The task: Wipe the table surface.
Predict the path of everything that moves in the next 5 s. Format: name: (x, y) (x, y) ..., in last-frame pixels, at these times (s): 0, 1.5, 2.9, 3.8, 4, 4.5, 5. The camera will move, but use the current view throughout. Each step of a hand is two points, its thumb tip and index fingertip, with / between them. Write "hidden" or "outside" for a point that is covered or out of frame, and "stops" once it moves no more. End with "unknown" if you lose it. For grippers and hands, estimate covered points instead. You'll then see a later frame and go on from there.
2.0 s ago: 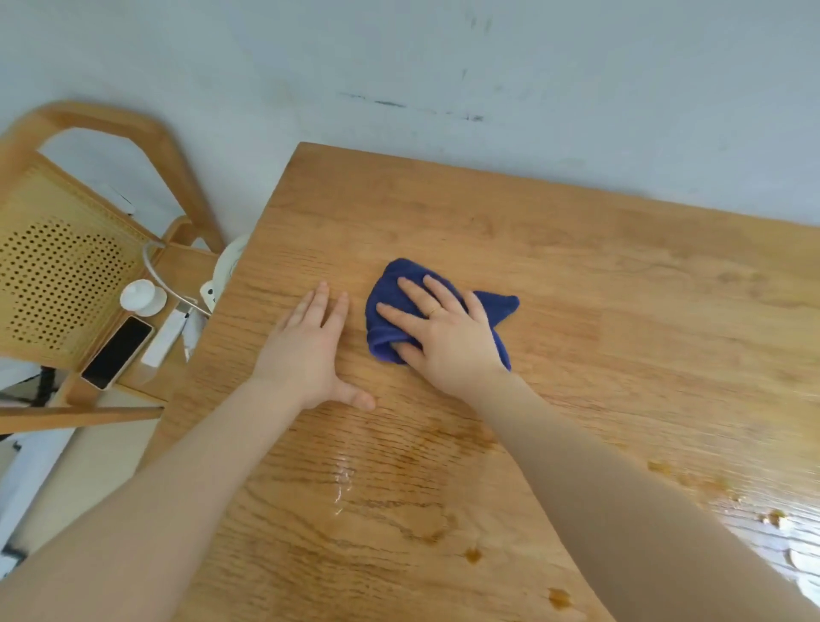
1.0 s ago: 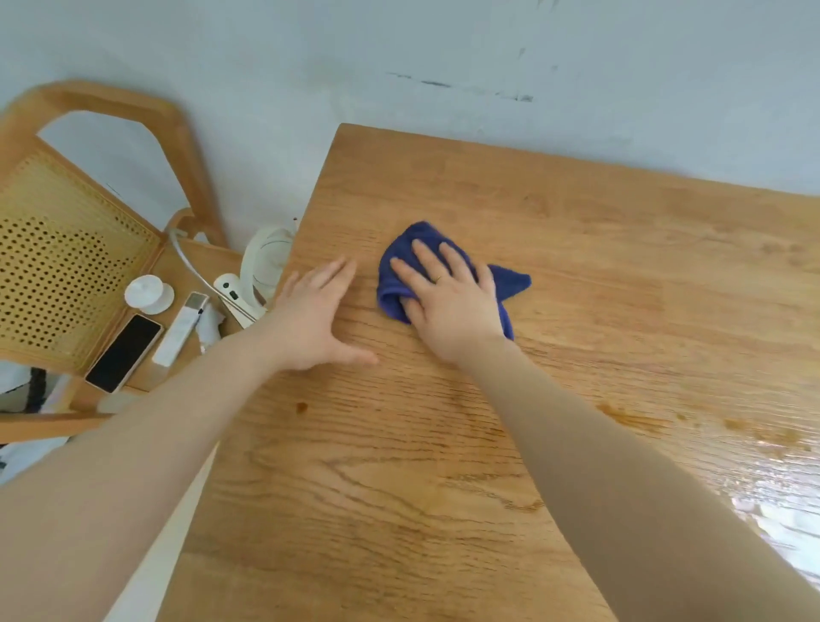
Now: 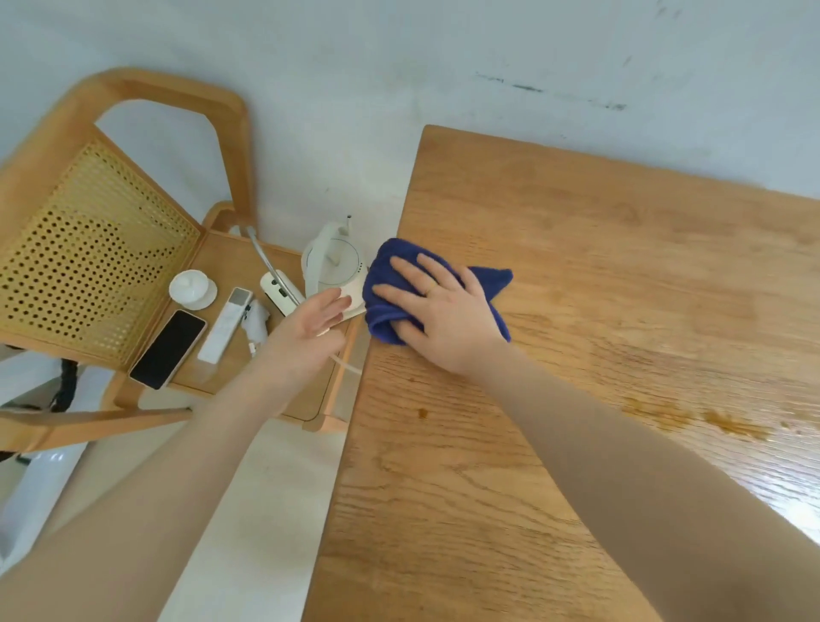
blue cleaning cloth: (430, 294) (442, 354) (536, 438) (601, 389) (612, 429) (627, 442) (639, 446)
left hand: (339, 338)/(341, 288) (404, 443)/(371, 302) (495, 515)/(449, 380) (551, 485)/(519, 351) (568, 498)/(536, 358) stops
right hand: (394, 313)/(376, 285) (406, 383)/(387, 347) (501, 483)/(469, 437) (557, 404)/(540, 361) (583, 457)/(554, 413) (593, 470)/(564, 430) (603, 477)/(574, 429)

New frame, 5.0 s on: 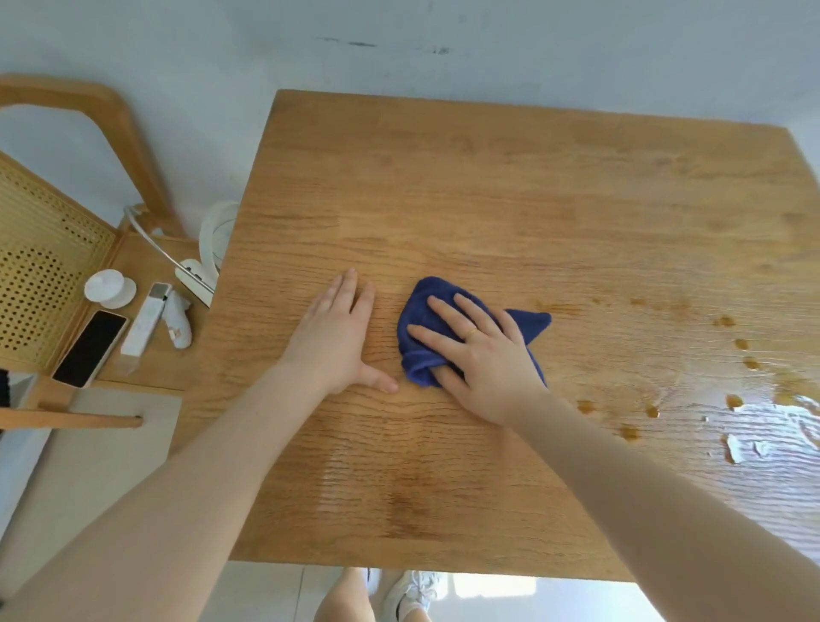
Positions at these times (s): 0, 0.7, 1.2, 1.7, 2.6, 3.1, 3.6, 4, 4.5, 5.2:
blue cleaning cloth: (466, 335) (490, 284) (514, 278) (544, 291) (549, 358) (564, 351) (586, 336) (616, 275) (662, 269) (700, 336)
left hand: (404, 386)/(371, 270) (405, 387)/(371, 271) (410, 378)/(371, 268) (524, 405)/(459, 290) (521, 408)/(463, 294) (520, 409)/(463, 296) (520, 412)/(463, 298) (568, 398)/(536, 297) (638, 415)/(569, 308) (670, 403)/(589, 301)
right hand: (432, 364)/(415, 332) (448, 292)/(446, 260) (475, 289)/(465, 261) (513, 313)/(489, 286) (520, 397)/(491, 365) (528, 376)/(506, 342) (552, 360)/(531, 325) (581, 290)/(565, 260) (629, 286)/(610, 256) (684, 363)/(639, 335)

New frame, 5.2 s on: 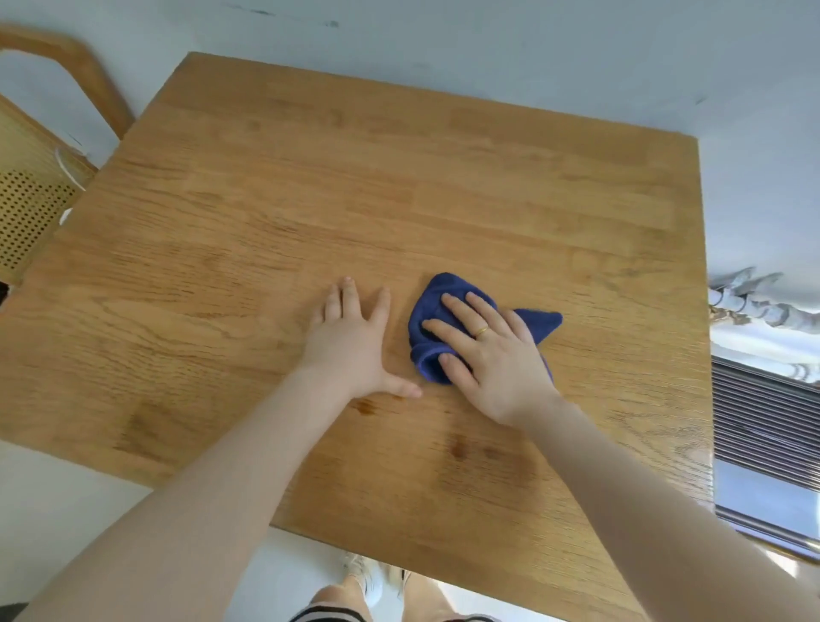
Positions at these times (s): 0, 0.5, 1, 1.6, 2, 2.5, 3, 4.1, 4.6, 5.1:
blue cleaning cloth: (477, 331) (494, 357) (504, 349) (524, 330) (566, 343) (605, 343) (649, 351) (680, 371) (639, 438) (600, 452)
left hand: (425, 389)/(384, 281) (440, 387)/(384, 281) (440, 387)/(384, 279) (441, 384)/(383, 279) (506, 377)/(476, 292) (549, 402)/(493, 297) (572, 389)/(497, 295) (599, 407)/(545, 290) (545, 452)/(517, 338) (432, 500)/(423, 359)
right hand: (442, 353)/(428, 322) (448, 367)/(442, 338) (458, 359)/(462, 329) (494, 340)/(476, 312) (532, 358)/(514, 332) (569, 356)/(553, 326) (611, 377)/(590, 342) (645, 392)/(620, 349) (595, 466)/(572, 418) (549, 475)/(536, 425)

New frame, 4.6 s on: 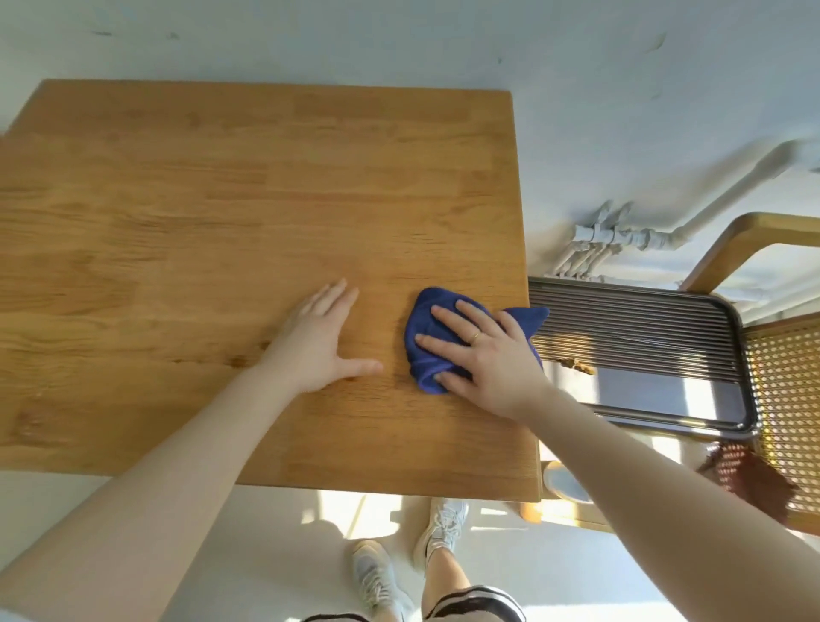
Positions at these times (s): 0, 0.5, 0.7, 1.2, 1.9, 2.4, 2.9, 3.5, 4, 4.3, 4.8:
blue cleaning cloth: (471, 341) (440, 358) (449, 316) (433, 345) (366, 304) (350, 292) (339, 298) (325, 294) (299, 298) (251, 365) (229, 376)
left hand: (387, 365)/(358, 278) (302, 427)/(277, 310) (302, 428)/(274, 314) (301, 427)/(274, 313) (302, 424)/(273, 312) (300, 423)/(223, 317) (301, 421)/(224, 319) (217, 436)/(200, 318) (173, 418)/(160, 295) (172, 418)/(161, 296) (174, 415)/(167, 296)
right hand: (437, 370)/(422, 338) (400, 385)/(391, 350) (405, 334)/(406, 302) (389, 364)/(391, 330) (321, 327)/(319, 293) (311, 306)/(305, 281) (300, 322)/(290, 297) (282, 308)/(281, 280) (255, 309)/(261, 280) (206, 392)/(208, 364) (181, 400)/(185, 371)

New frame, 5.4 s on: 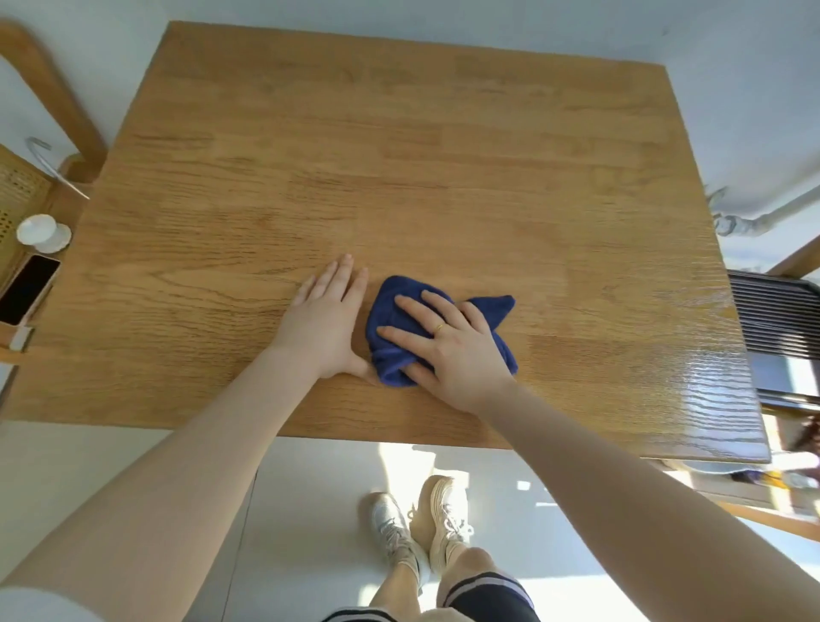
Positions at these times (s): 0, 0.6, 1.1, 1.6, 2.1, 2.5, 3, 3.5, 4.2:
blue cleaning cloth: (438, 332) (432, 372) (412, 387) (386, 380) (332, 351) (293, 348) (285, 331) (276, 280) (221, 283)
left hand: (384, 372)/(366, 257) (338, 434)/(308, 294) (333, 438)/(277, 323) (321, 441)/(276, 324) (234, 422)/(206, 294) (199, 440)/(185, 301) (198, 437)/(183, 298) (174, 358)/(168, 285) (160, 343)/(109, 245)
right hand: (401, 355)/(386, 329) (397, 407)/(377, 383) (381, 431)/(360, 406) (348, 421)/(332, 394) (287, 381)/(283, 353) (247, 376)/(248, 341) (239, 359)/(242, 320) (230, 305)/(229, 272) (185, 320)/(173, 299)

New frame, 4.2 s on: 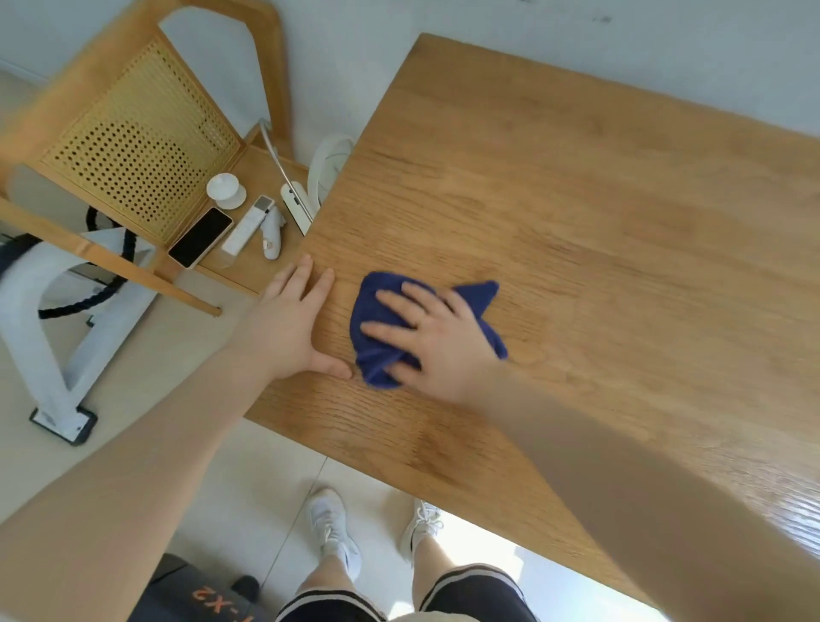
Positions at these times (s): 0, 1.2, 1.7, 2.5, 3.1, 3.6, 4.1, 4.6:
blue cleaning cloth: (424, 327) (320, 283) (299, 365) (353, 365) (340, 380) (398, 412) (536, 450) (555, 460)
left hand: (357, 373)/(331, 259) (204, 292)/(225, 239) (222, 317)/(256, 285) (283, 414)/(317, 297) (288, 409)/(316, 295) (305, 425)/(330, 309) (388, 456)/(399, 349) (404, 467)/(416, 361)
right hand: (387, 359)/(372, 326) (270, 289)/(284, 275) (263, 384)/(261, 353) (305, 364)/(323, 332) (291, 383)/(310, 348) (352, 415)/(370, 375) (485, 432)/(505, 393) (530, 461)/(519, 425)

